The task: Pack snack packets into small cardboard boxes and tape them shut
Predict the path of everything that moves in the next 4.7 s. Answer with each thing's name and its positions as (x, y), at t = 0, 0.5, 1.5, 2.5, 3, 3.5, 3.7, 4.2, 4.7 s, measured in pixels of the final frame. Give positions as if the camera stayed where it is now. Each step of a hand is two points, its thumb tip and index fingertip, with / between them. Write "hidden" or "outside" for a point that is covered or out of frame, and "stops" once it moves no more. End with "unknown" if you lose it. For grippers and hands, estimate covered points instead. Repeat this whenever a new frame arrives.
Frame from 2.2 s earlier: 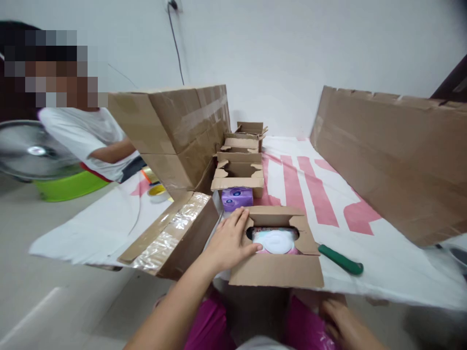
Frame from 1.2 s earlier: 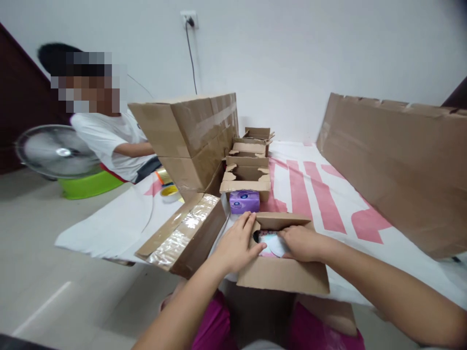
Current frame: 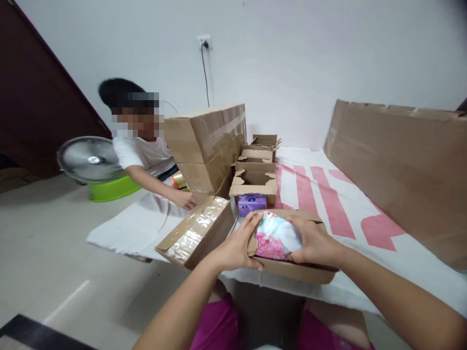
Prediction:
small cardboard box with notched flaps: (288, 249) (266, 227) (261, 219) (261, 219) (258, 212) (259, 197) (258, 192) (258, 181) (255, 178)
pink wet wipes pack: (278, 237) (334, 214) (307, 275) (322, 244) (293, 261) (294, 261) (294, 261) (293, 262) (301, 261)
small cardboard box with notched flaps: (254, 184) (254, 184) (254, 184) (254, 184) (254, 184) (260, 167) (260, 163) (261, 156) (259, 157)
left hand: (263, 272)/(261, 212) (247, 242)/(241, 202) (291, 280)/(285, 250) (311, 261)/(313, 235) (259, 237)/(251, 236) (258, 214)/(252, 213) (256, 207)/(251, 206) (265, 205)/(259, 197) (297, 281)/(306, 237)
right hand: (291, 257)/(281, 224) (336, 236)/(338, 199) (319, 286)/(332, 265) (340, 240)/(342, 229) (306, 251)/(308, 243) (307, 254)/(309, 245) (308, 253)/(309, 245) (308, 252)/(309, 243) (317, 250)/(310, 244)

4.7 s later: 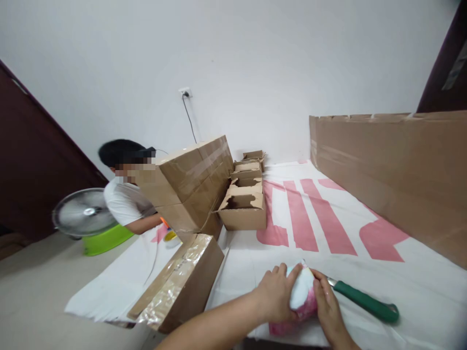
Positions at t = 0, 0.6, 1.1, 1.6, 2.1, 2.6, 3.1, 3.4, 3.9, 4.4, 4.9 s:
pink wet wipes pack: (298, 297) (246, 233) stops
small cardboard box with shiny tape: (180, 282) (180, 282) (180, 282) (190, 278) (269, 300) (274, 293) (272, 295) (266, 298) (273, 295) stops
green utility knife: (363, 299) (363, 299) (363, 299) (363, 299) (363, 299) (354, 295) (325, 249) (262, 285) (318, 284) (359, 284) hidden
left hand: (297, 326)/(300, 265) (248, 250)/(251, 228) (226, 276)/(219, 248) (179, 300)/(172, 276) (227, 328)/(241, 274) (240, 292)/(231, 289) (242, 294)/(243, 280) (241, 295)/(242, 281) (241, 294)/(243, 284) (241, 295)/(245, 276) (239, 294)/(244, 278)
right hand: (313, 279)/(307, 271) (306, 281)/(306, 274) (302, 288)/(302, 281) (298, 290)/(297, 288) (316, 288)/(308, 272) (350, 297)/(349, 282) (336, 261)/(325, 243) (281, 293)/(270, 280) unknown

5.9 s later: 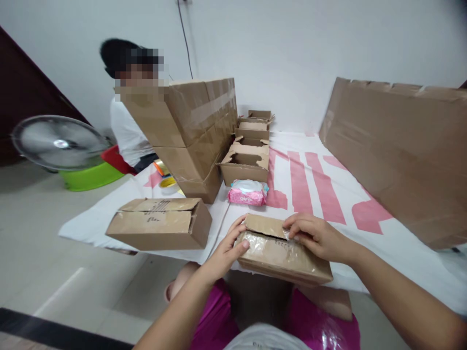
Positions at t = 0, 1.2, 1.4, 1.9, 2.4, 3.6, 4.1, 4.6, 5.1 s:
small cardboard box with shiny tape: (282, 250) (287, 245) (288, 245) (292, 246) (290, 253) hidden (264, 225) (249, 217) (249, 227)
silver-white snack packets: hidden hidden hidden (286, 244) (286, 244) (278, 244) (297, 205) (316, 200) (295, 185)
left hand: (249, 242)/(253, 227) (252, 237)/(253, 228) (252, 238)/(254, 227) (249, 255)/(253, 247) (252, 282)/(256, 276) unknown
right hand: (297, 235)/(291, 241) (322, 298)/(316, 308) (325, 325)/(319, 330) (335, 319)/(331, 327) (345, 281)/(350, 291) (294, 242)/(295, 248) (336, 204)/(329, 210) (351, 190)/(341, 198) (319, 162)/(317, 175)

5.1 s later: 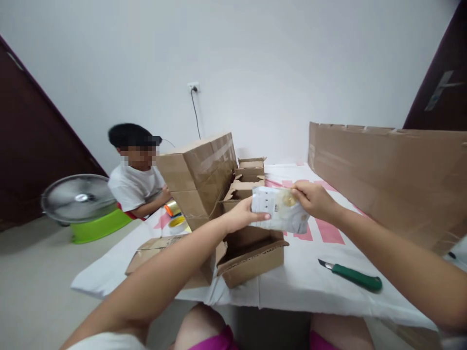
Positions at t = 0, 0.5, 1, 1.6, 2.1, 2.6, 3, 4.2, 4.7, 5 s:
small cardboard box with notched flaps: (241, 194) (241, 194) (241, 194) (241, 194) (250, 182) (250, 176) stops
small cardboard box with shiny tape: (250, 255) (250, 255) (250, 255) (251, 230) (250, 210) (248, 200) stops
silver-white snack packets: (279, 209) (275, 205) (279, 289) (285, 277) (286, 279) (285, 278) (278, 270) (236, 233) stops
small cardboard box with black markings: (164, 258) (164, 258) (164, 258) (164, 258) (164, 258) (164, 258) (164, 258) hidden (273, 264) (279, 260)
small cardboard box with notched flaps: (248, 178) (248, 178) (248, 178) (248, 178) (251, 170) stops
left hand: (274, 220)/(271, 202) (266, 216)/(265, 208) (257, 312)/(259, 275) (256, 259)/(249, 249) (255, 231)/(249, 221) (265, 218)/(259, 213) (268, 272)/(275, 253) unknown
right hand: (293, 190)/(294, 199) (290, 218)/(285, 200) (295, 299)/(294, 280) (294, 282)/(294, 274) (294, 284)/(294, 275) (294, 286)/(293, 274) (294, 281)/(295, 267) (292, 283)/(292, 283) (317, 280)/(307, 259) (331, 272)/(330, 265)

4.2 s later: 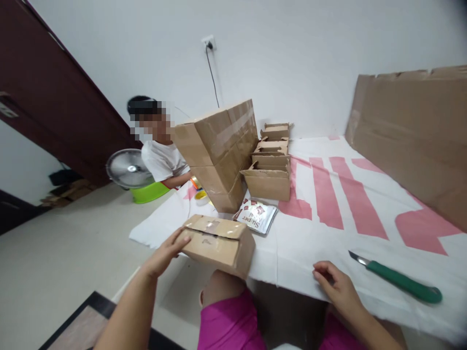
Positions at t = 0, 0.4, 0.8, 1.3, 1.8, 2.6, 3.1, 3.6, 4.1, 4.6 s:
green utility knife: (398, 278) (398, 278) (392, 275) (383, 237) (306, 240) (380, 252) (384, 261) (391, 276) stops
small cardboard box with black markings: hidden (295, 253) (303, 252) (305, 253) (299, 254) (303, 253) stops
right hand: (315, 272)/(314, 270) (350, 280)/(337, 252) (367, 270)/(365, 260) (384, 246)/(375, 230) (296, 246)/(280, 235) (388, 255)/(372, 244) (346, 241)/(335, 238) (308, 228)/(305, 232) (334, 331)/(324, 337) (352, 334)/(347, 343)

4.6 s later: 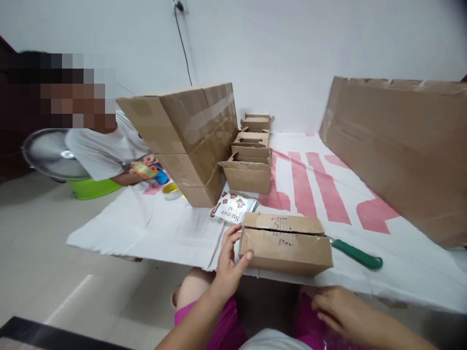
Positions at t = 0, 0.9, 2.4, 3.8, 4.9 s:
left hand: (248, 252)/(245, 236) (234, 252)/(235, 245) (183, 206)/(185, 200) (251, 252)/(255, 240) (257, 258)/(255, 242)
right hand: (324, 310)/(319, 318) (320, 270)/(315, 262) (314, 269)/(310, 262) (308, 266)/(305, 249) (322, 220)/(312, 204)

